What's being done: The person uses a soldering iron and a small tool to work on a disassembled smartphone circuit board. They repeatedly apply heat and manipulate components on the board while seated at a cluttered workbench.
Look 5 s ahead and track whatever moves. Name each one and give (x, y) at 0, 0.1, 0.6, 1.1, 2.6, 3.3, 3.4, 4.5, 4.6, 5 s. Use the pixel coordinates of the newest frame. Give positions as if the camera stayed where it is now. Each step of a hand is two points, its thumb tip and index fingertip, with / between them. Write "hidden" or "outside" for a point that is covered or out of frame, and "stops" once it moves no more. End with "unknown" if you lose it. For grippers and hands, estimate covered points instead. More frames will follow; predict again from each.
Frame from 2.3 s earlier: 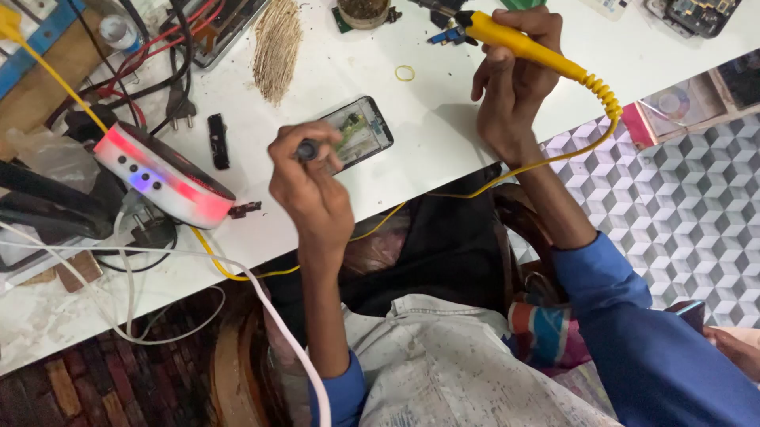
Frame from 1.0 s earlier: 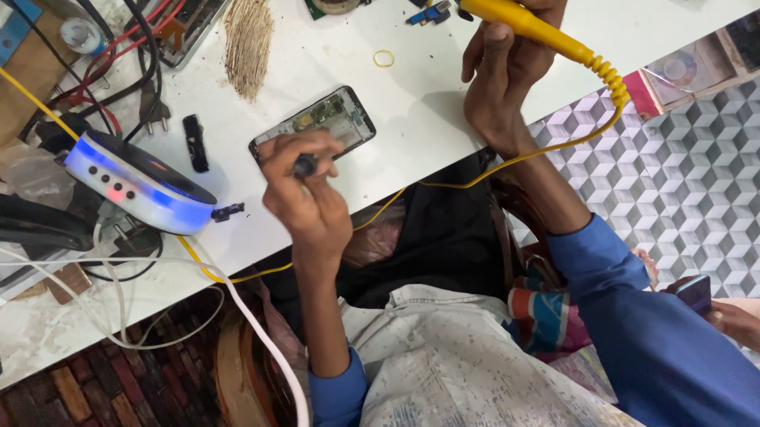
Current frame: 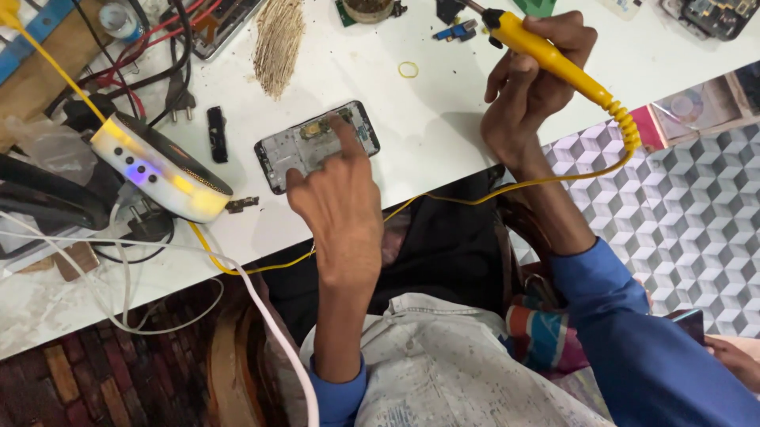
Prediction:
yellow soldering iron: (541, 52) (541, 49) (538, 51) (548, 50) (564, 56) (569, 57) (567, 54) (572, 44) (571, 42) (593, 25)
small green circuit board: (321, 126) (322, 124) (337, 117) (366, 105) (370, 126) (378, 129) (367, 116) (356, 115) (354, 114) (371, 118)
disassembled smartphone frame: (317, 147) (317, 147) (317, 147) (349, 125) (358, 127) stops
left hand: (349, 170)/(326, 116) (343, 168)/(318, 119) (367, 177)/(346, 139) (378, 140)/(372, 91) (378, 142)/(349, 145) (357, 131)/(349, 104) (363, 146)/(379, 102) (357, 132)/(376, 95) (354, 129)/(369, 86) (445, 213)/(440, 176)
right hand: (533, 66)/(531, 28) (531, 60)/(530, 24) (528, 69)/(532, 26) (537, 69)/(539, 23) (552, 68)/(551, 29) (552, 67)/(550, 25) (554, 64)/(551, 23) (562, 47)/(556, 17) (561, 42)/(551, 15) (618, 32)/(576, 32)

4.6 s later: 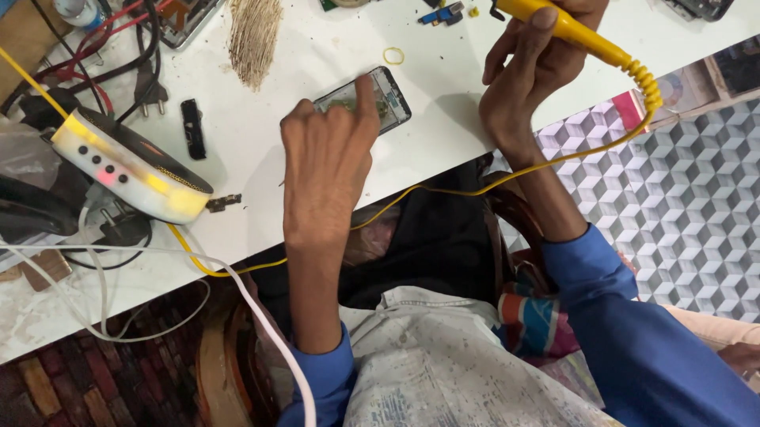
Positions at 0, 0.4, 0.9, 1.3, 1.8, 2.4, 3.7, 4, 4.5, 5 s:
yellow soldering iron: (564, 24) (587, 4) (610, 22) (628, 21) (625, 48) (629, 43) (693, 11) outside (599, 17) (560, 31)
small black-capped screwdriver: hidden (401, 242) (400, 210) (411, 210) (418, 210) (409, 208) hidden hidden (325, 107) (312, 85)
small green circuit board: (341, 104) (359, 109) stops
left hand: (341, 120)/(355, 73) (440, 205)/(434, 167) (511, 214)/(569, 191) (512, 203)/(600, 193) (503, 202)/(589, 187) (515, 206)/(585, 191) (498, 233)/(541, 178) (485, 241)/(527, 196) (349, 100)/(323, 90) (326, 93)/(304, 63)
right hand: (554, 23)/outside (613, 12)/(569, 12) (640, 28)/(594, 25) (665, 15)/(607, 21) (624, 17)/(586, 27) (614, 19)/(583, 28) (672, 53)/(674, 20) (693, 48)/(697, 11) (629, 14)/outside (586, 41)/(556, 12)

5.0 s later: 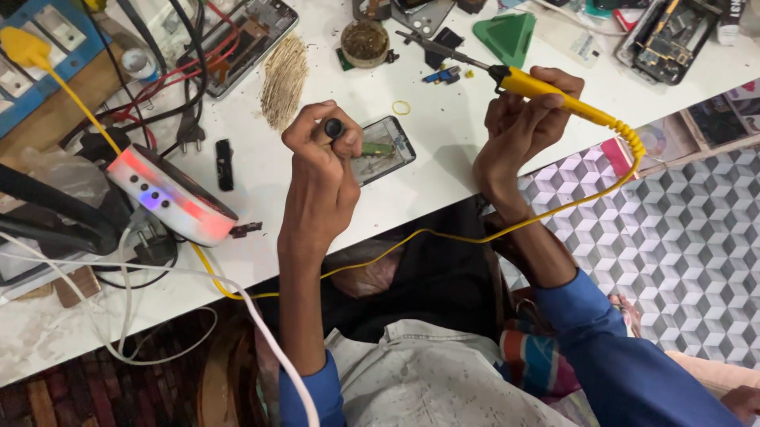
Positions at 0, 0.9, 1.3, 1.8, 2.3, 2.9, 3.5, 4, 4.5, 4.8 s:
yellow soldering iron: (541, 91) (533, 87) (544, 76) (536, 89) (522, 109) (530, 103) (525, 109) (523, 113) (519, 118) (522, 112)
small black-capped screwdriver: (334, 129) (320, 120) (340, 117) (322, 136) (323, 141) (320, 132) (330, 126) (306, 139) (311, 125) (321, 122)
small green circuit board: (376, 149) (362, 134) (364, 133) (374, 138) (368, 137) (368, 137) (372, 149) (366, 150) stops
left hand: (344, 136)/(329, 112) (339, 118)/(305, 104) (343, 129)/(332, 92) (339, 135)/(312, 124) (337, 144)/(325, 120) (327, 133)/(315, 109) (341, 127)/(329, 100) (320, 139)/(298, 122) (328, 129)/(307, 114) (335, 123)/(321, 95)
right hand: (563, 100)/(538, 77) (559, 86)/(529, 82) (577, 80)/(542, 74) (562, 79)/(532, 88) (554, 98)/(528, 101) (563, 92)/(535, 99) (559, 91)/(527, 103) (555, 93)/(528, 103) (547, 94)/(524, 107) (549, 88)/(526, 102)

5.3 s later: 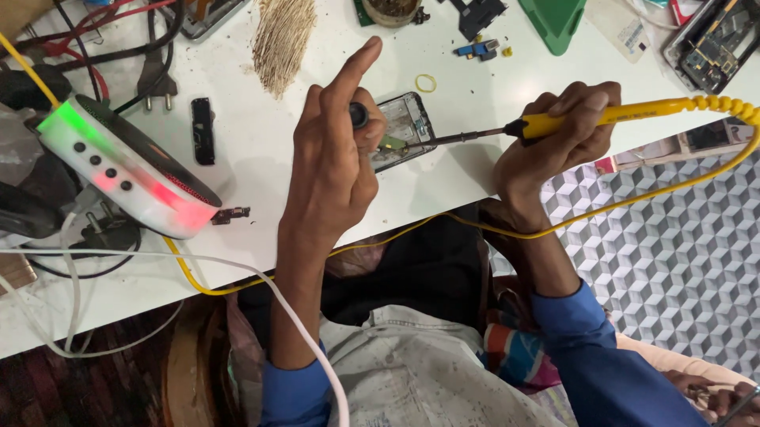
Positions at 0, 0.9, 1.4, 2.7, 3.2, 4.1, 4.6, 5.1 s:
yellow soldering iron: (563, 121) (566, 122) (560, 127) (585, 63) (526, 22) (631, 54) (622, 75) (615, 82)
small black-capped screwdriver: (357, 115) (351, 116) (349, 113) (348, 167) (314, 187) (307, 193) (361, 174) (305, 202)
left hand: (354, 140)/(370, 56) (353, 128)/(366, 70) (351, 130)/(367, 65) (371, 168)/(364, 113) (327, 187)/(309, 126) (329, 178)/(287, 137) (377, 167)/(353, 127) (315, 190)/(283, 155)
right hand: (606, 100)/(569, 108) (606, 104)/(569, 113) (595, 99)/(553, 119) (611, 54)/(577, 53) (515, 25)/(515, 2) (652, 74)/(621, 44) (642, 91)/(615, 59) (627, 106)/(614, 62)

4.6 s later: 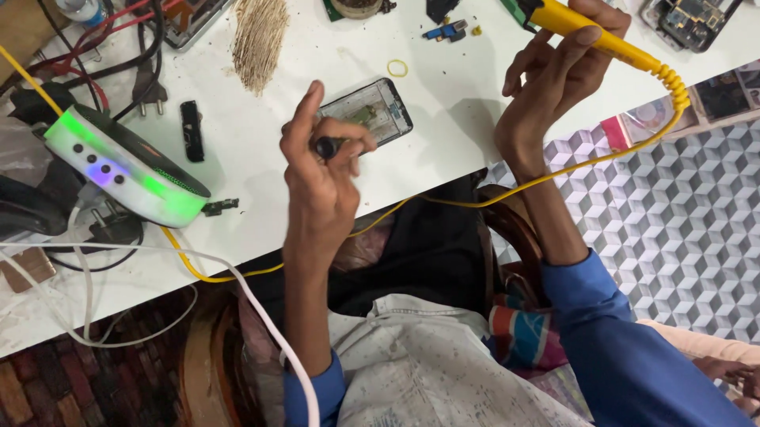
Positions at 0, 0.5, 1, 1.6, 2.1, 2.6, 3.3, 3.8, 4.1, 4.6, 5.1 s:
yellow soldering iron: (577, 28) (572, 37) (603, 47) (583, 54) (567, 60) (564, 76) (541, 77) (531, 87) (513, 87) (506, 96) (503, 95)
small black-capped screwdriver: (328, 147) (277, 176) (313, 168) (288, 161) (310, 70) (319, 40) (318, 55) (319, 59) (326, 61) stops
left hand: (345, 141)/(312, 100) (288, 166)/(249, 131) (337, 152)/(303, 114) (308, 155)/(260, 115) (324, 66)/(306, 58) (335, 46)/outside (338, 66)/(307, 12) (339, 69)/(310, 19) (335, 81)/(325, 23) (343, 75)/(336, 30) (351, 76)/(347, 37)
right hand: (595, 40)/(570, 14) (584, 58)/(571, 18) (584, 55)/(575, 25) (570, 73)/(550, 65) (606, 73)/(568, 58) (618, 67)/(562, 66) (581, 78)/(541, 67) (565, 67)/(536, 75) (545, 73)/(521, 70) (535, 83)/(514, 81) (527, 87)/(507, 87)

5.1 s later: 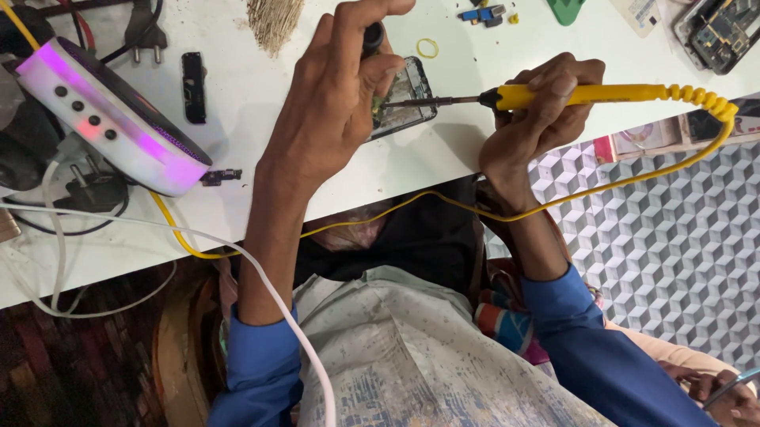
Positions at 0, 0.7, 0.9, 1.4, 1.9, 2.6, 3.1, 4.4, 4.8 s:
yellow soldering iron: (537, 96) (535, 102) (535, 105) (541, 105) (541, 104) (542, 104) (537, 108) stops
left hand: (389, 55)/(399, 11) (388, 58)/(399, 13) (395, 62)/(407, 21) (389, 61)/(400, 16) (390, 56)/(396, 21) (391, 61)/(398, 16) (402, 58)/(404, 20) (392, 62)/(399, 30) (393, 61)/(396, 32)
right hand: (566, 91)/(539, 88) (565, 90)/(542, 88) (568, 95)/(549, 94) (575, 95)/(546, 90) (573, 98)/(545, 95) (574, 94)/(545, 91) (566, 93)/(542, 95) (571, 102)/(553, 97) (573, 101)/(556, 94)

